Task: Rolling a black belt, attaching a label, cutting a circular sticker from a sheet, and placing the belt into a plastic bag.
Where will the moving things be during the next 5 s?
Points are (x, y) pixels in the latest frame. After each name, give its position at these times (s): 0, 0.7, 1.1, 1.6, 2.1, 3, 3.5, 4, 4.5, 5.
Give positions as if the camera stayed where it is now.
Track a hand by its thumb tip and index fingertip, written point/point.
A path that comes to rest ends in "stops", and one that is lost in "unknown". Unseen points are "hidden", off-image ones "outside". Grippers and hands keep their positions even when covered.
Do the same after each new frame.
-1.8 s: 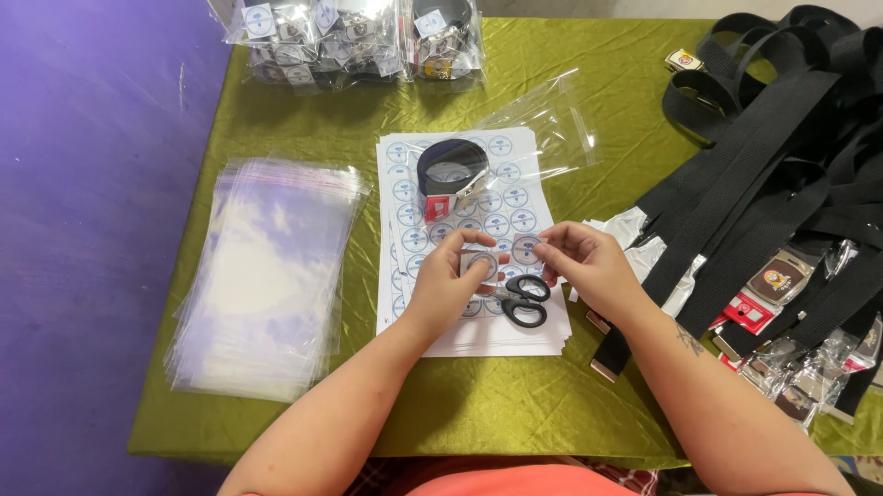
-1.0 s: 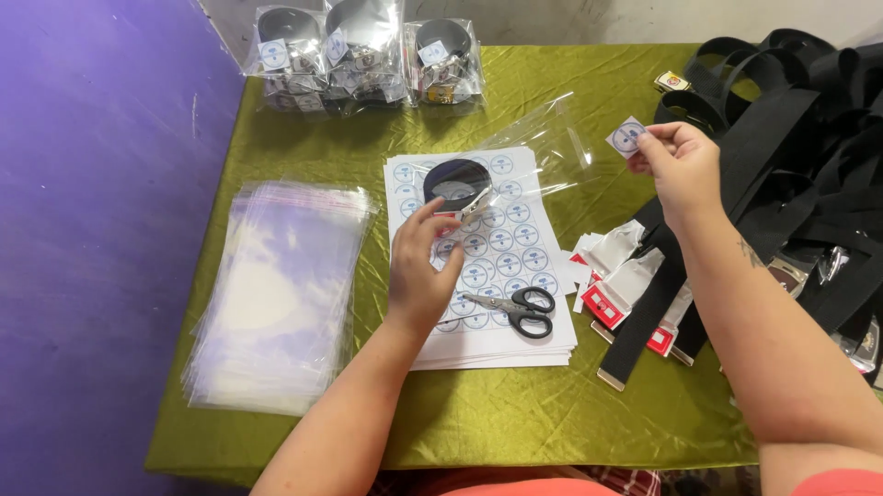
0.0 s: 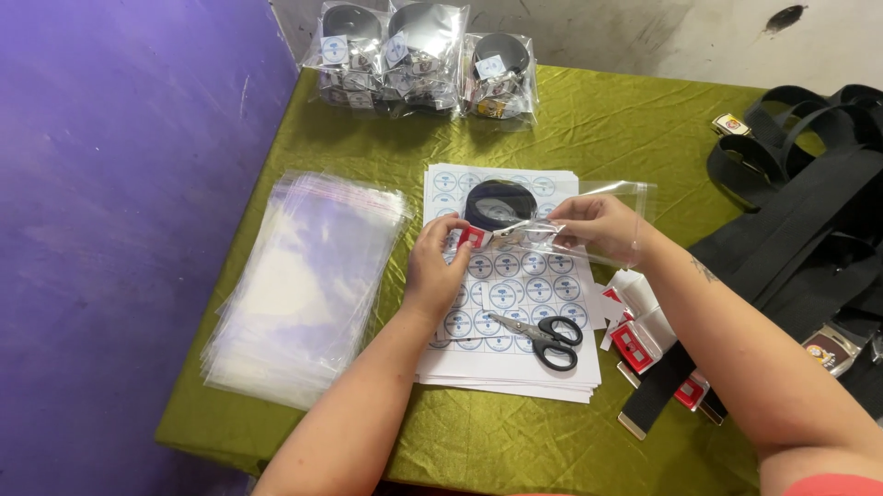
rolled black belt in clear plastic bag: (504, 214) (518, 225) (518, 225) (517, 224) (515, 225) (514, 226) stops
small cut-out sticker with blue round logo: (542, 236) (530, 244) (521, 242) (515, 247) (508, 245) (501, 246) (494, 254) (490, 254) (485, 257) hidden
left hand: (468, 245)/(468, 228) (490, 256)/(484, 231) (483, 249)/(482, 233) (484, 252)/(488, 240) (501, 261)/(491, 226) (505, 262)/(502, 231) (504, 267)/(505, 235) (504, 265)/(502, 228) stops
right hand: (551, 232)/(546, 224) (547, 247)/(541, 236) (543, 246)/(537, 237) (536, 249)/(527, 242) (526, 249)/(520, 238) (520, 244)/(510, 241) (512, 258)/(504, 253) (512, 255)/(507, 242) (508, 257)/(496, 249) (543, 248)/(520, 234)

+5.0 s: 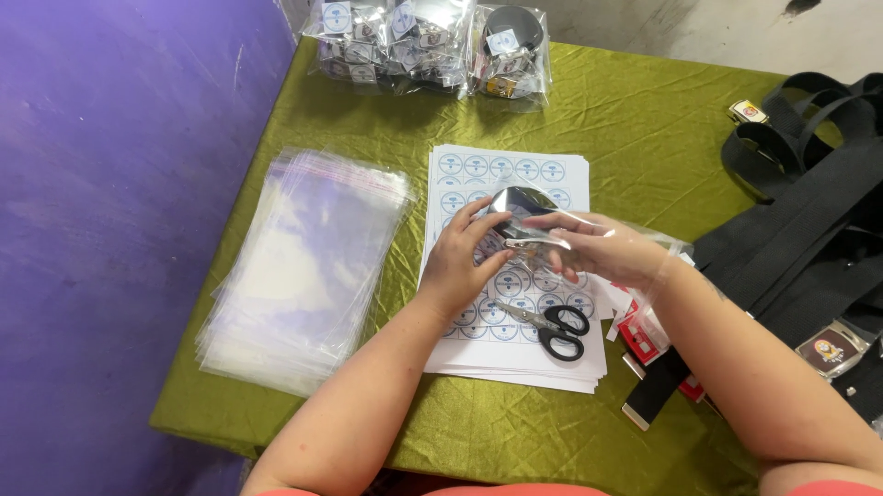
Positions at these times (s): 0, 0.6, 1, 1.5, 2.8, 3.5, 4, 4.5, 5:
rolled black belt in clear plastic bag: (527, 218) (528, 228) (532, 234) (531, 229) (535, 226) (517, 237) (516, 226) (515, 229) (505, 236)
left hand: (511, 251)/(510, 213) (475, 231)/(485, 218) (488, 243)/(480, 209) (502, 235)/(499, 208) (494, 226)/(490, 221) (479, 209)/(484, 196) (476, 207)/(470, 194) (459, 201)/(445, 188) (438, 183)/(444, 177)
right hand: (553, 235)/(528, 220) (657, 327)/(650, 300) (669, 229)/(690, 222) (627, 274)/(683, 267) (600, 201)/(602, 207) (588, 205)/(589, 204) (593, 202)/(594, 200) (594, 203)/(594, 202) (580, 210)/(581, 208)

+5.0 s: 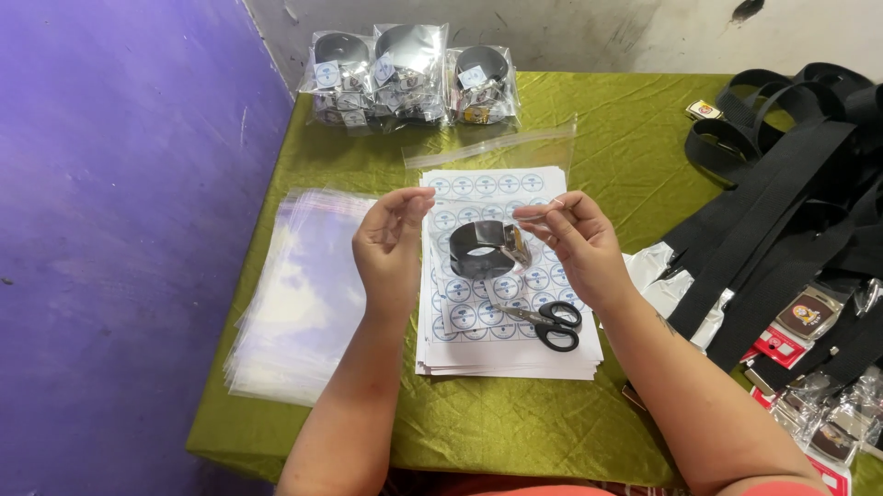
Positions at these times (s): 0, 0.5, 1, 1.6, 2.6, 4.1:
rolled black belt in clear plastic bag: (487, 240) (508, 238) (500, 242) (502, 236) (488, 233) (492, 257)
left hand: (422, 199)/(427, 194) (463, 222)/(454, 215) (433, 211)/(432, 204) (457, 216)/(454, 217) (445, 214)/(450, 213) (438, 235)/(441, 256)
right hand: (551, 211)/(553, 209) (571, 199)/(569, 199) (560, 206)/(561, 206) (566, 200)/(566, 200) (546, 208)/(543, 202) (557, 237)/(534, 243)

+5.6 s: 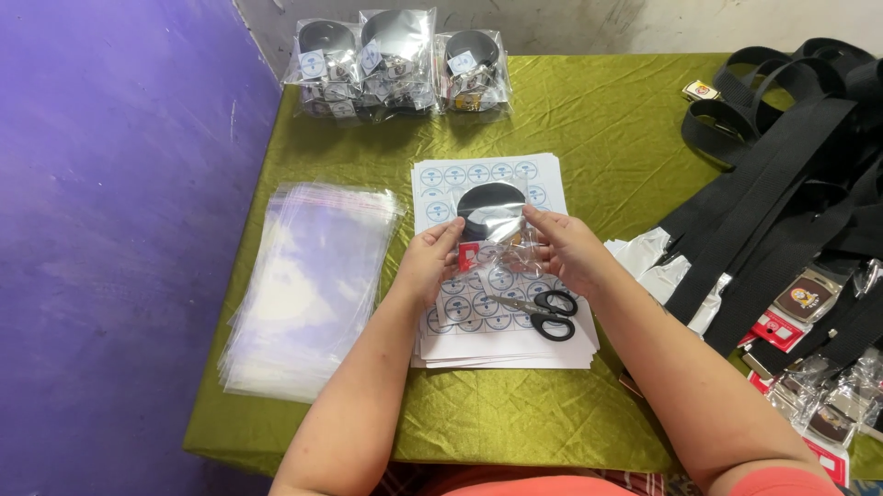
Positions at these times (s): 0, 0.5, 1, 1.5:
rolled black belt in clear plastic bag: (493, 225) (495, 224) (530, 198) (565, 107)
left hand: (462, 218)/(468, 224) (462, 218)/(457, 212) (456, 215)/(458, 204) (484, 238)/(484, 222)
right hand: (520, 206)/(512, 223) (513, 216)/(514, 221) (548, 195)/(550, 200) (587, 105)/(589, 119)

